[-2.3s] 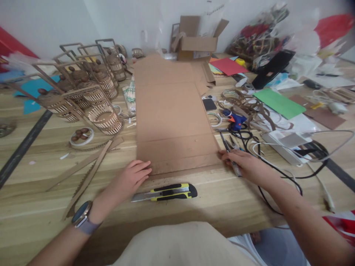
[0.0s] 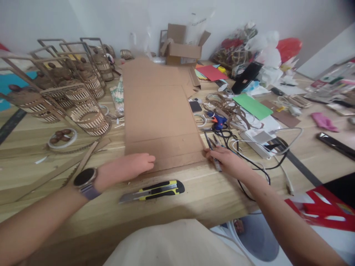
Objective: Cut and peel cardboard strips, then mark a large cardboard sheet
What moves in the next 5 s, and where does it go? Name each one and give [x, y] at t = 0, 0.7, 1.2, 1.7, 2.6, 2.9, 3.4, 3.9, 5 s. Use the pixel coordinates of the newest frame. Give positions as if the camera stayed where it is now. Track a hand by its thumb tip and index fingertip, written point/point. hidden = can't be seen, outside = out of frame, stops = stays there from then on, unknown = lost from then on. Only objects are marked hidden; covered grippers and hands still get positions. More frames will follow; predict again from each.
black and clear pen: [214, 155] [213, 155] [213, 155] [213, 154] [215, 173] [206, 169] [204, 168] [244, 162] [202, 169]
flat cardboard strip: [172, 161] [174, 162] [174, 164] [175, 164] [178, 161] [178, 161] [178, 162] [181, 160] [176, 162]
left hand: [146, 165]/[150, 174] [163, 154]/[187, 160] [162, 172]/[187, 160] [160, 173]/[187, 160] [164, 160]/[196, 159] stops
right hand: [214, 160]/[208, 161] [213, 159]/[207, 161] [214, 158]/[206, 160] [213, 158]/[206, 160] [202, 168]/[199, 166] [188, 168]/[189, 170] [189, 167]/[188, 168] [224, 157]/[223, 159] [188, 168]/[185, 168]

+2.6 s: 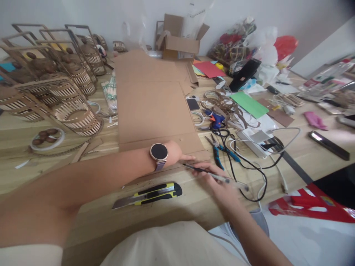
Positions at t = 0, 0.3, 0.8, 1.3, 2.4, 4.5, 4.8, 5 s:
black and clear pen: [214, 175] [204, 171] [203, 170] [243, 163] [201, 171] [144, 190] [152, 186] [179, 177]
flat cardboard strip: [175, 163] [176, 163] [176, 163] [178, 161] [174, 164] hidden [167, 164] [167, 163]
right hand: [200, 170]/[197, 168] [186, 170]/[187, 172] [187, 168]/[186, 170] [223, 158]/[222, 160] [186, 170]/[183, 170] [130, 187]/[122, 189] [137, 184]/[131, 186] [163, 176]/[160, 177]

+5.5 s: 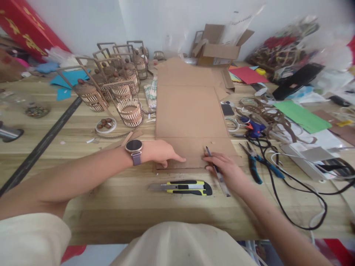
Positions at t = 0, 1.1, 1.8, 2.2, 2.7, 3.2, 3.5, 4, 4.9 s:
black and clear pen: [217, 171] [205, 171] [205, 172] [209, 170] [181, 171] [177, 171] [174, 172] [175, 173] [196, 136]
flat cardboard strip: [195, 162] [189, 162] [189, 162] [189, 162] [190, 161] [190, 162] [190, 162] [190, 163] [189, 156]
left hand: [165, 164]/[184, 161] [152, 168]/[164, 163] [153, 167]/[163, 164] [157, 162]/[167, 165] [159, 165]/[162, 170] [158, 165]/[160, 171] [159, 165]/[163, 171] [158, 165]/[163, 171] [171, 160]/[167, 159]
right hand: [207, 165]/[202, 161] [195, 165]/[192, 163] [195, 166]/[192, 163] [196, 163]/[192, 157] [163, 172]/[158, 171] [161, 171]/[156, 172] [160, 172]/[155, 172] [161, 172]/[155, 173] [209, 149]/[207, 144]

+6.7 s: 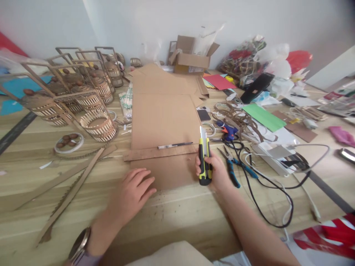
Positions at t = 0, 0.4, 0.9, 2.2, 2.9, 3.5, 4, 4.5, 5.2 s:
yellow and black utility knife: [204, 155] [210, 152] [216, 157] [174, 174] [173, 175] [167, 178] [169, 179] [171, 179] [175, 178]
left hand: [153, 186]/[153, 179] [153, 189]/[153, 178] [143, 182]/[145, 174] [171, 164]/[173, 148] unknown
right hand: [202, 159]/[199, 151] [210, 149]/[205, 146] [211, 151]/[211, 153] [175, 182]/[171, 176] [174, 179]/[173, 175] [183, 175]/[174, 176] [185, 176]/[171, 174] [186, 176]/[173, 176] [191, 176]/[178, 176]

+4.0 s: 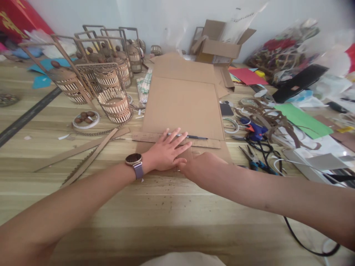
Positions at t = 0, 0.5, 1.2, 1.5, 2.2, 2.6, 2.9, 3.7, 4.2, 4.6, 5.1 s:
yellow and black utility knife: [179, 171] [181, 172] [186, 171] [191, 173] [199, 172] [188, 174] [188, 174] [197, 177] [203, 178] [209, 180] [215, 181]
left hand: [186, 161]/[191, 144] [186, 162]/[192, 150] [186, 162]/[193, 150] [186, 161]/[192, 151] [186, 161]/[191, 147] [193, 160]/[193, 140] [193, 162]/[193, 141] unknown
right hand: [200, 171]/[183, 167] [201, 171]/[186, 168] [207, 172]/[190, 169] [210, 172]/[192, 169] [211, 172]/[203, 171] [199, 174]/[193, 171] [204, 175]/[193, 173] [216, 177]/[203, 176] [218, 178]/[209, 179] [226, 180]/[215, 180] [239, 179]/[219, 178]

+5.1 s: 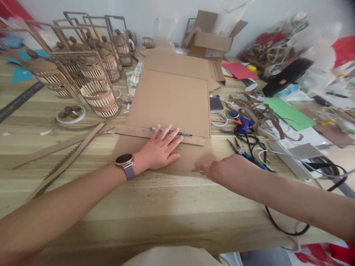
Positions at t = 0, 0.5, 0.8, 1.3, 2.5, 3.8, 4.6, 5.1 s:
yellow and black utility knife: [202, 172] [209, 173] [216, 174] hidden [174, 167] [180, 169] [207, 173] [220, 175]
right hand: [223, 170]/[206, 170] [228, 172]/[211, 170] [231, 171]/[214, 168] unknown

